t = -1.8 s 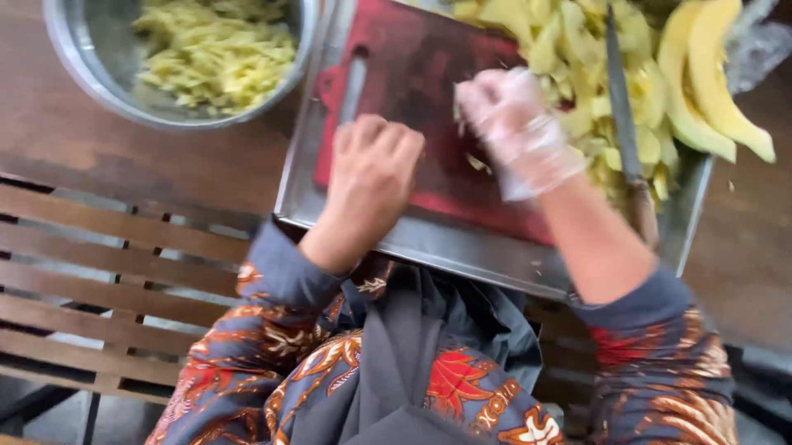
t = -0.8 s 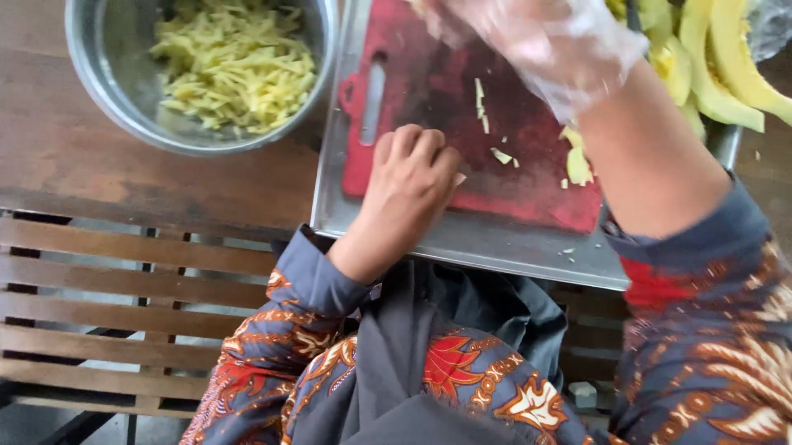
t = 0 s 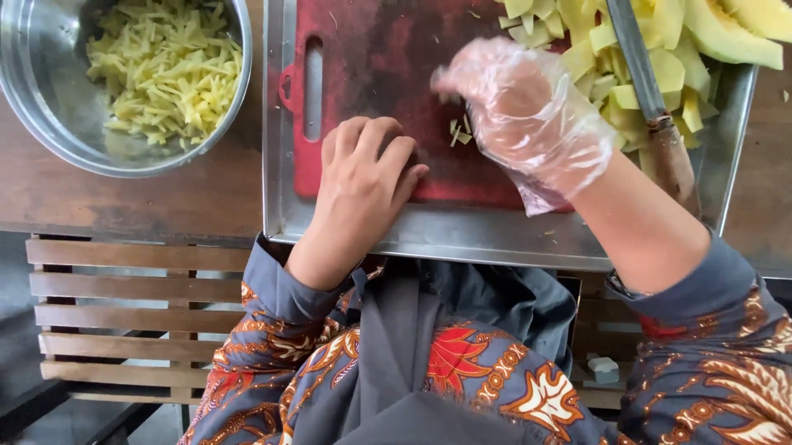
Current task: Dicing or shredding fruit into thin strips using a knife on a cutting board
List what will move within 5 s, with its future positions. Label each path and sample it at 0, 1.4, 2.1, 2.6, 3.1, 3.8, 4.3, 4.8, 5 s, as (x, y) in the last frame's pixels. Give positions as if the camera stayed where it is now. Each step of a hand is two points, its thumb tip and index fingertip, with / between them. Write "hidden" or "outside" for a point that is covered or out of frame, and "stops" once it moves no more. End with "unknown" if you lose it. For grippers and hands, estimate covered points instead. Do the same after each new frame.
small bunch of fruit scraps: (459, 131) (462, 132) (477, 121) (489, 113) (440, 138) (469, 131) (468, 133) (463, 135) (462, 139)
tiny fruit sliver: hidden hidden hidden (449, 139) (442, 139) (432, 139) (450, 137) hidden hidden
left hand: (420, 164)/(407, 156) (447, 181)/(437, 126) (432, 165)/(423, 134) (432, 161)/(416, 133) (432, 164)/(423, 140) (432, 163)/(425, 138) (417, 137)/(425, 138) (315, 99)/(309, 100) (146, 80)/(145, 96)
right hand: (480, 96)/(438, 83) (475, 139)/(455, 110) (464, 131)/(459, 127) (490, 114)/(489, 113) (454, 139)/(448, 127) (475, 127)/(465, 126) (484, 125)/(467, 114) (493, 145)/(497, 157) (478, 137)/(473, 132)

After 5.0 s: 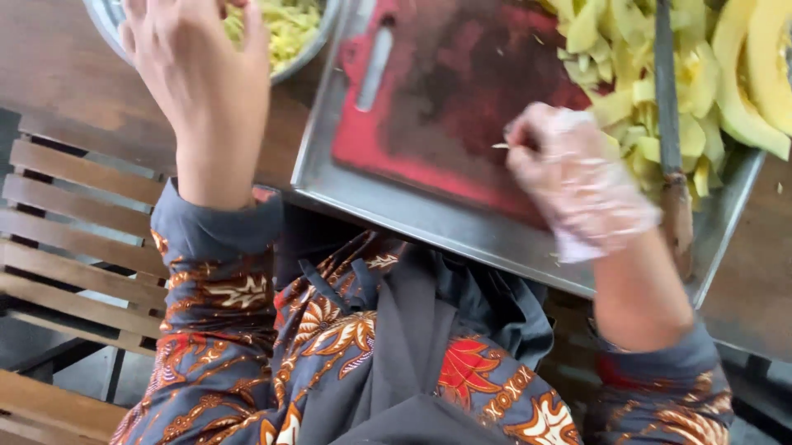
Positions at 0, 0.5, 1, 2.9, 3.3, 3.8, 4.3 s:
stack of pale yellow fruit slices: hidden hidden hidden (565, 149) (591, 158) (566, 136) (542, 114)
left hand: (242, 6)/(237, 19) (370, 159)/(370, 158) (384, 164)/(369, 164) (403, 172)/(385, 156) (472, 208)/(463, 165) (540, 160)/(561, 110) (512, 124)/(531, 110)
right hand: (519, 148)/(514, 143) outside outside unknown

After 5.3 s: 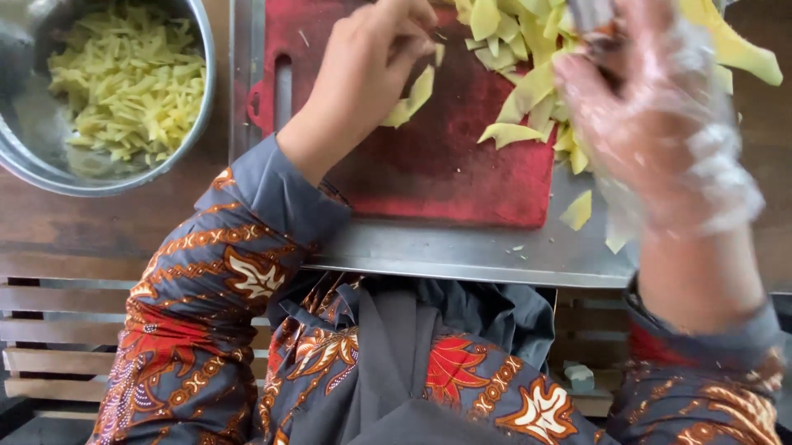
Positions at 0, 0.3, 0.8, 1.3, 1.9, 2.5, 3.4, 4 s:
knife with wooden handle: (592, 15) (535, 42) (446, 77) (437, 103) (435, 89) (421, 88) (411, 102) (412, 104)
stack of pale yellow fruit slices: (412, 98) (421, 85) (408, 63) (406, 77) (406, 66) (400, 64) (406, 64) (408, 65)
left hand: (415, 47)/(423, 34) (423, 102)/(411, 70) (395, 82)/(399, 96) (390, 85)/(399, 92) (366, 97)/(388, 100) (368, 98)/(382, 102) (376, 105)/(391, 99) (384, 98)/(393, 95)
right hand: (564, 63)/outside (538, 66)/(548, 63) (517, 136)/(465, 81) (507, 187)/(450, 107) (474, 132)/(460, 122) (412, 84)/(494, 175) (406, 96)/(476, 191) (409, 108)/(481, 191)

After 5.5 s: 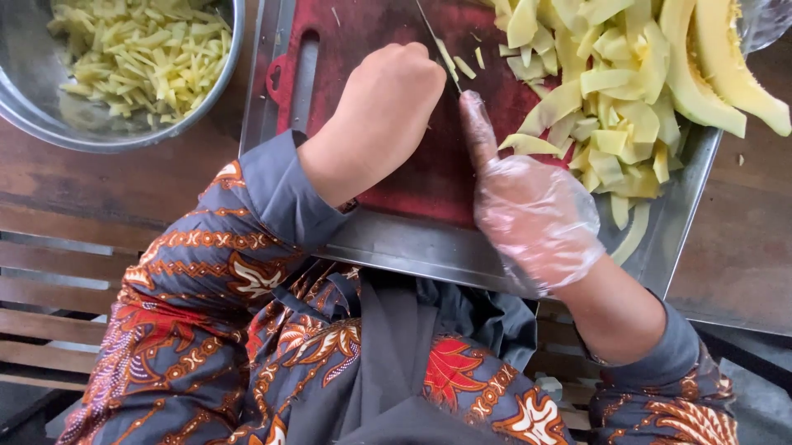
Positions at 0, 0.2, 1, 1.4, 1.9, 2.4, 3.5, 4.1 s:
knife with wooden handle: (460, 94) (466, 99) (460, 99) (449, 108) (457, 113) (468, 112) (458, 101) (449, 106)
stack of pale yellow fruit slices: hidden hidden hidden hidden hidden (407, 127) (422, 83) (432, 76)
left hand: (390, 98)/(408, 110) (390, 97)/(410, 107) (386, 95)/(410, 106) (392, 92)/(420, 97) (386, 93)/(414, 94) (405, 134)/(400, 73) (419, 86)/(410, 73) (407, 82)/(412, 71)
right hand: (507, 172)/(470, 108) (545, 185)/(473, 113) (516, 179)/(470, 114) (527, 182)/(462, 117) (536, 188)/(472, 126) (509, 181)/(484, 130) (521, 164)/(501, 137) (516, 194)/(460, 115)

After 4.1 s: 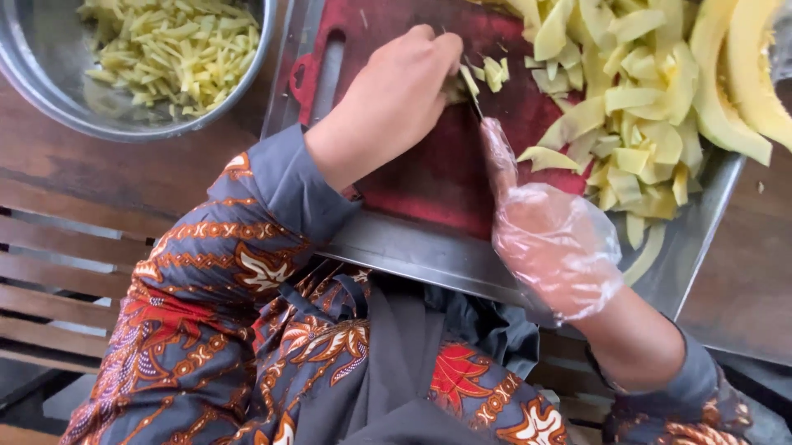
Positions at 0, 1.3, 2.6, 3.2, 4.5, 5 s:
knife with wooden handle: (481, 119) (476, 142) (469, 123) (462, 128) (458, 135) (460, 139)
stack of pale yellow fruit slices: (459, 87) (463, 101) (452, 88) (438, 94) hidden hidden
left hand: (433, 90)/(440, 80) (414, 87)/(435, 91) (398, 87)/(422, 97) (390, 87)/(417, 96) (387, 94)/(415, 95) (378, 60)/(403, 56)
right hand: (543, 212)/(492, 129) (522, 186)/(519, 174) (513, 171)/(491, 167) (483, 157)/(516, 197) (523, 212)/(471, 148) (535, 201)/(479, 156)

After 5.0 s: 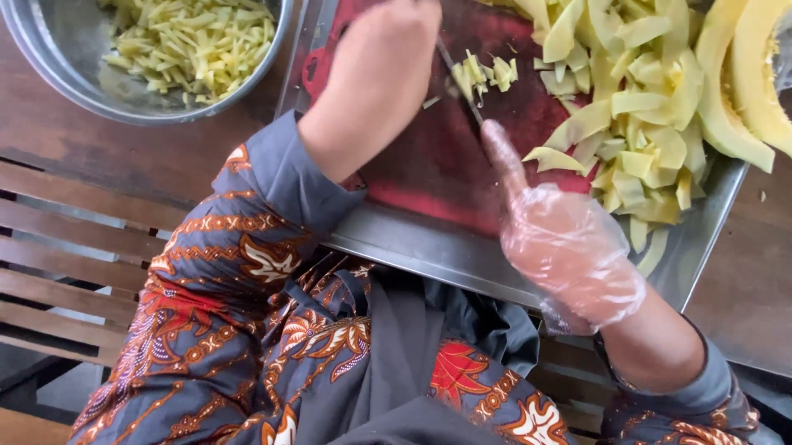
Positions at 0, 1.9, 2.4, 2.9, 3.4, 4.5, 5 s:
knife with wooden handle: (478, 121) (474, 146) (499, 122) (479, 129) (467, 122) stops
pale yellow fruit slice: hidden (427, 23) (449, 76) (454, 83) (452, 82) (446, 81) (442, 86)
left hand: (395, 46)/(420, 42) (439, 28)/(435, 25) (432, 76)/(431, 69) (404, 75)/(421, 82) (398, 76)/(425, 78) (410, 73)/(422, 82) (400, 86)/(420, 83)
right hand: (550, 184)/(496, 139) (554, 193)/(492, 151) (570, 198)/(509, 141) (478, 127)/(554, 229) (469, 118)/(540, 217) (560, 206)/(488, 142) (537, 204)/(476, 131)

